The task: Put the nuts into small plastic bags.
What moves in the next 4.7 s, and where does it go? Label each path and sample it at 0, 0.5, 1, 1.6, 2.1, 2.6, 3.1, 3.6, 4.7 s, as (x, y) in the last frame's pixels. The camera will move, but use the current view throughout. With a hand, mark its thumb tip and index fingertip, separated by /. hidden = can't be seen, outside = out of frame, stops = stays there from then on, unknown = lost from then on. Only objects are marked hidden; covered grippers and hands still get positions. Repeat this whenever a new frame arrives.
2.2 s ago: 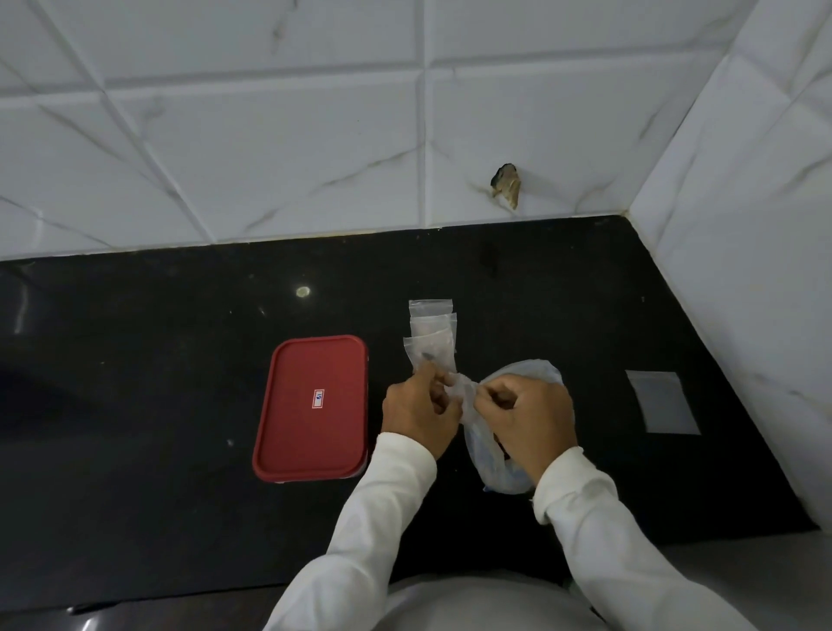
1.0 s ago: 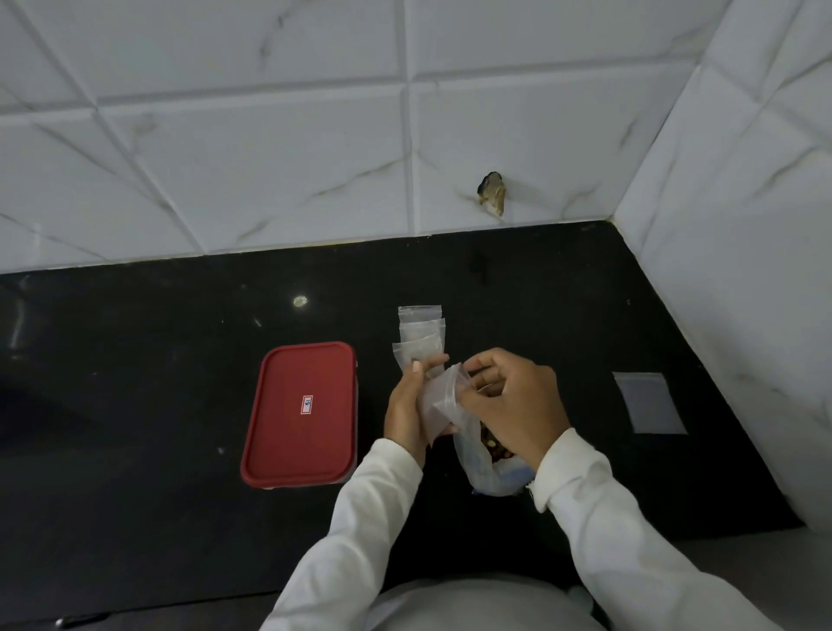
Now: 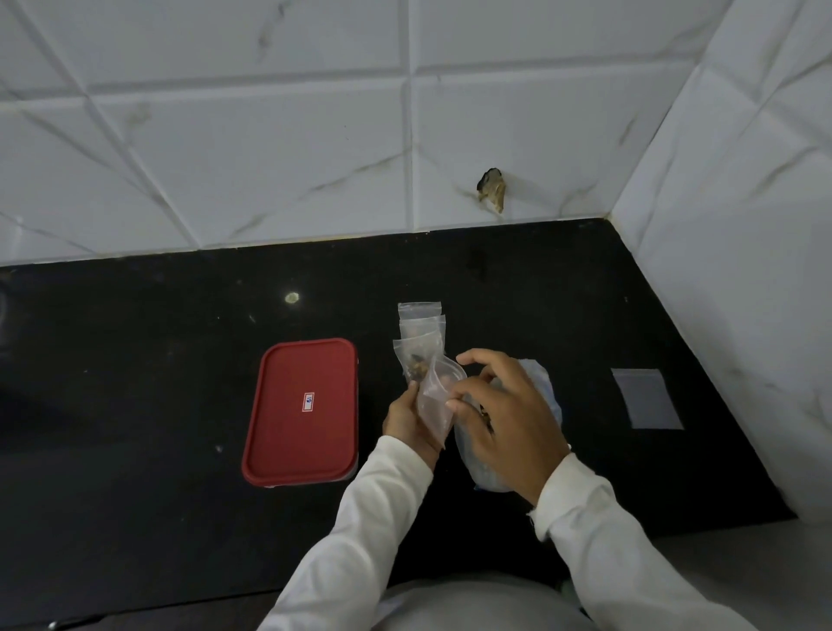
small clear zip bag: (438, 397) (448, 382) (444, 382) (439, 398) (447, 406) stops
white plastic measuring scoop: hidden hidden hidden (525, 428) (521, 426) (511, 409) (493, 423) (494, 422) (491, 402)
left hand: (422, 383)/(442, 385) (430, 385)/(456, 385) (426, 368)/(460, 373) (443, 380)/(463, 381) (434, 390)/(462, 397) (429, 387)/(462, 400) (431, 389)/(465, 403) (439, 387)/(468, 406) (437, 388)/(449, 395)
right hand: (450, 413)/(458, 398) (457, 399)/(466, 391) (456, 406)/(468, 399) (536, 410)/(533, 406) (524, 432)/(521, 418) (516, 401)/(511, 395) (499, 424)/(490, 422) (502, 420)/(496, 415) (510, 403)/(502, 395)

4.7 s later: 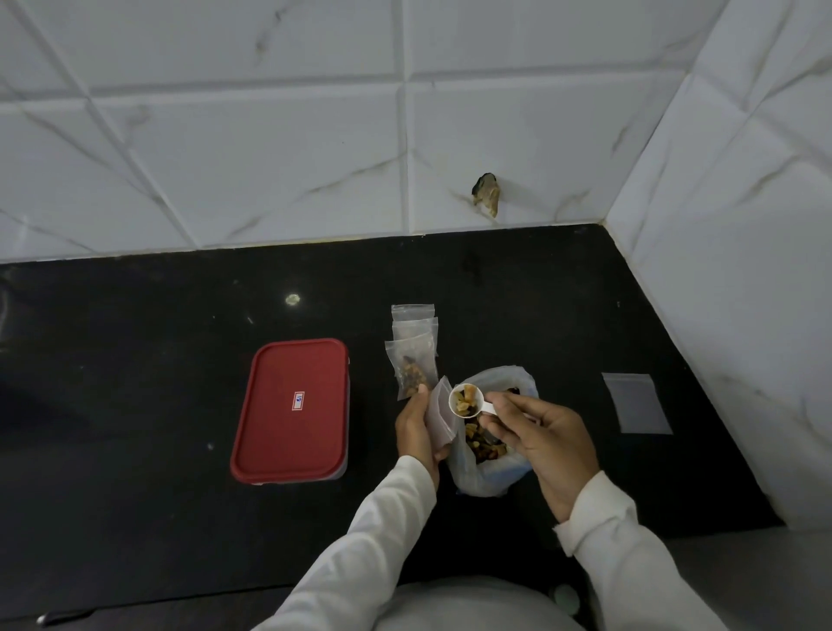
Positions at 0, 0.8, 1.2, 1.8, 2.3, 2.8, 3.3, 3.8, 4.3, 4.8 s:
white plastic measuring scoop: (477, 403) (459, 404) (452, 396) (502, 426) (486, 430) (473, 434) (500, 418) (469, 409) (456, 404) (461, 397)
left hand: (427, 389)/(440, 396) (422, 384)/(443, 393) (423, 386)/(446, 396) (424, 400)/(443, 406) (428, 396)/(452, 403) (427, 398)/(454, 411) (423, 399)/(444, 405) (421, 395)/(442, 402) (421, 392)/(444, 397) (423, 387)/(446, 393)
right hand: (496, 405)/(489, 396) (478, 411)/(459, 394) (480, 424)/(449, 402) (508, 429)/(500, 423) (492, 426)/(485, 426) (482, 427)/(475, 428) (514, 420)/(507, 414) (484, 407)/(474, 402) (486, 427)/(458, 410) (490, 424)/(464, 403)

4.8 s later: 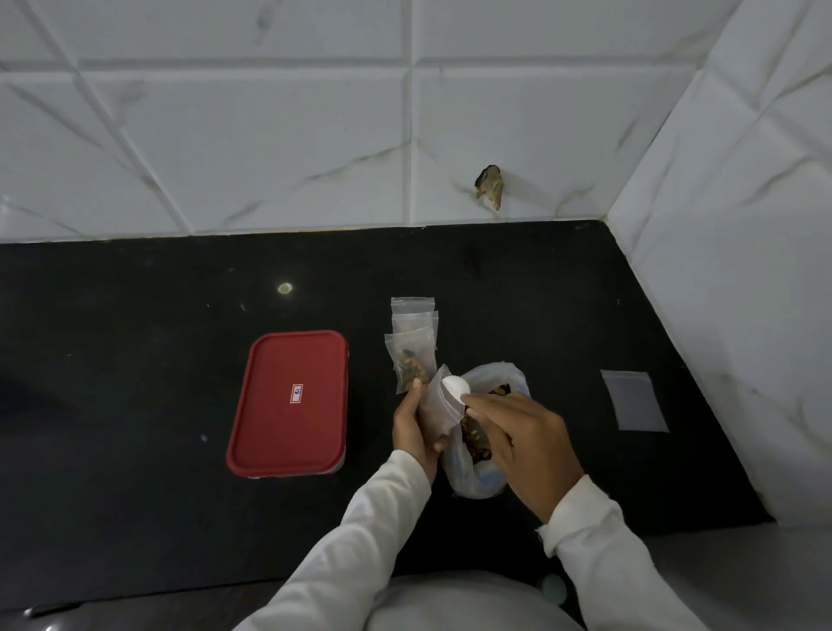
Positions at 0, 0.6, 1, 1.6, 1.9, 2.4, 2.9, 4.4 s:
white plastic measuring scoop: (463, 393) (516, 410) (504, 401) (476, 428) (490, 421) (489, 390) (464, 402) (511, 427)
right hand: (492, 421)/(466, 399) (531, 423)/(521, 405) (518, 422)/(515, 406) (489, 435)/(477, 434) (509, 429)/(502, 423) (513, 406)/(506, 393) (478, 412)/(462, 402) (527, 436)/(524, 428)

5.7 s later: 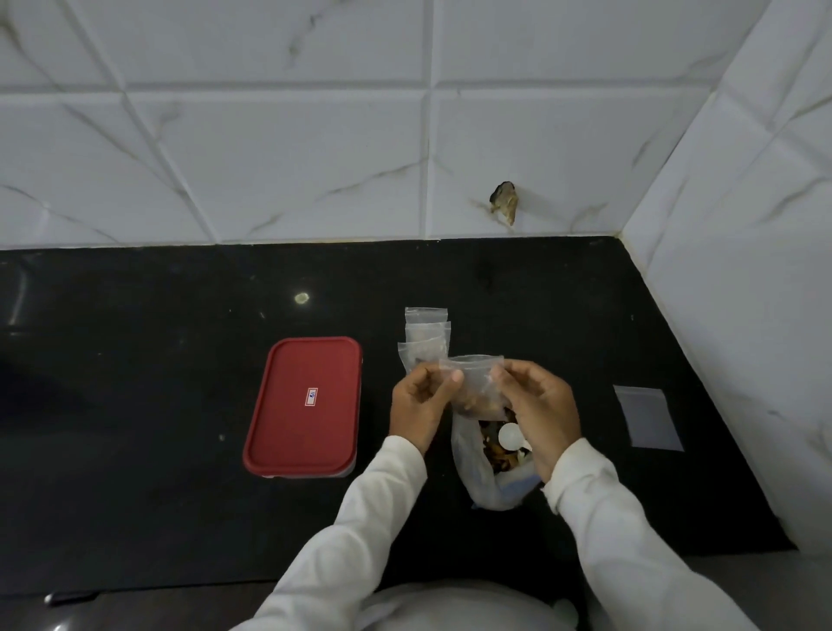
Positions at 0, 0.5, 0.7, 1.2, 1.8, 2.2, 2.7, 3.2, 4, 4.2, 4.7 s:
small clear zip bag: (476, 386) (469, 385) (468, 386) (471, 388) (475, 385) (473, 390) (471, 388) (474, 392) (472, 397) (474, 397) (462, 405)
left hand: (456, 377)/(457, 378) (468, 364)/(465, 363) (473, 364)/(464, 364) (481, 364)/(463, 364) (462, 361)/(465, 365) (446, 358)/(458, 365) (462, 366)/(462, 364) (467, 367)/(466, 366) (471, 373)/(468, 372) (465, 374)/(462, 374) (444, 373)/(452, 378)
right hand: (493, 374)/(490, 368) (488, 357)/(482, 358) (485, 355)/(482, 358) (492, 366)/(487, 365) (490, 359)/(489, 360) (494, 365)/(490, 365) (490, 363)/(486, 364) (475, 368)/(472, 372) (485, 373)/(484, 375) (483, 365)/(484, 371) (483, 378)/(481, 382)

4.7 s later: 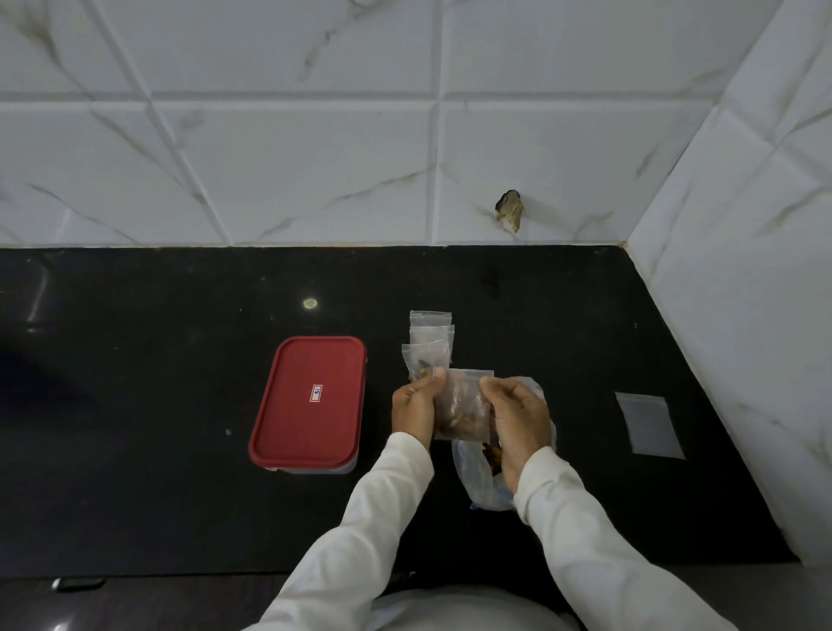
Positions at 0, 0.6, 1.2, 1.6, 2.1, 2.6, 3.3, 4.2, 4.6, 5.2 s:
small clear zip bag: (463, 405) (437, 371) (431, 378) stops
small clear zip bag: (650, 425) (650, 425) (650, 425) (650, 425) (650, 425) (647, 421) (646, 411) (429, 392) (427, 389) (450, 393)
left hand: (446, 373)/(454, 379) (413, 363)/(417, 359) (407, 374)/(411, 368) (412, 379)/(404, 364) (534, 342)/(539, 331) (651, 423)/(643, 408) (627, 413)/(627, 388) (419, 381)/(421, 384) (435, 402)/(431, 393) (438, 395)/(435, 374)
right hand: (484, 379)/(482, 383) (462, 355)/(459, 354) (454, 361)/(453, 359) (457, 362)/(456, 359) (562, 358)/(562, 350) (674, 420)/(677, 408) (663, 411)/(678, 399) (441, 415)/(433, 395) (427, 399)/(424, 399) (469, 395)/(469, 398)

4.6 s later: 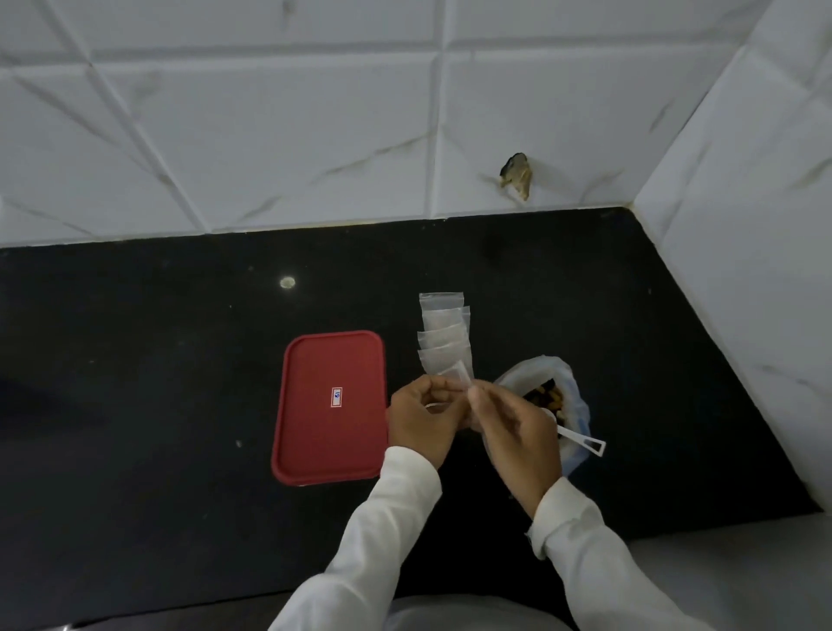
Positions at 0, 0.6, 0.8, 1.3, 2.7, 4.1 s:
small clear zip bag: (458, 383) (481, 384) (481, 374) (487, 376) (465, 411) (480, 418)
white plastic measuring scoop: (567, 433) hidden hidden hidden (556, 427) (531, 430)
left hand: (469, 397)/(465, 388) (472, 390)/(469, 369) (481, 384)/(473, 364) (483, 375)/(480, 352) (456, 386)/(497, 393) (462, 395)/(495, 401)
right hand: (464, 397)/(462, 398) (506, 387)/(505, 391) (506, 387)/(507, 389) (508, 382)/(515, 360) (562, 434)/(556, 417) (544, 431)/(535, 425)

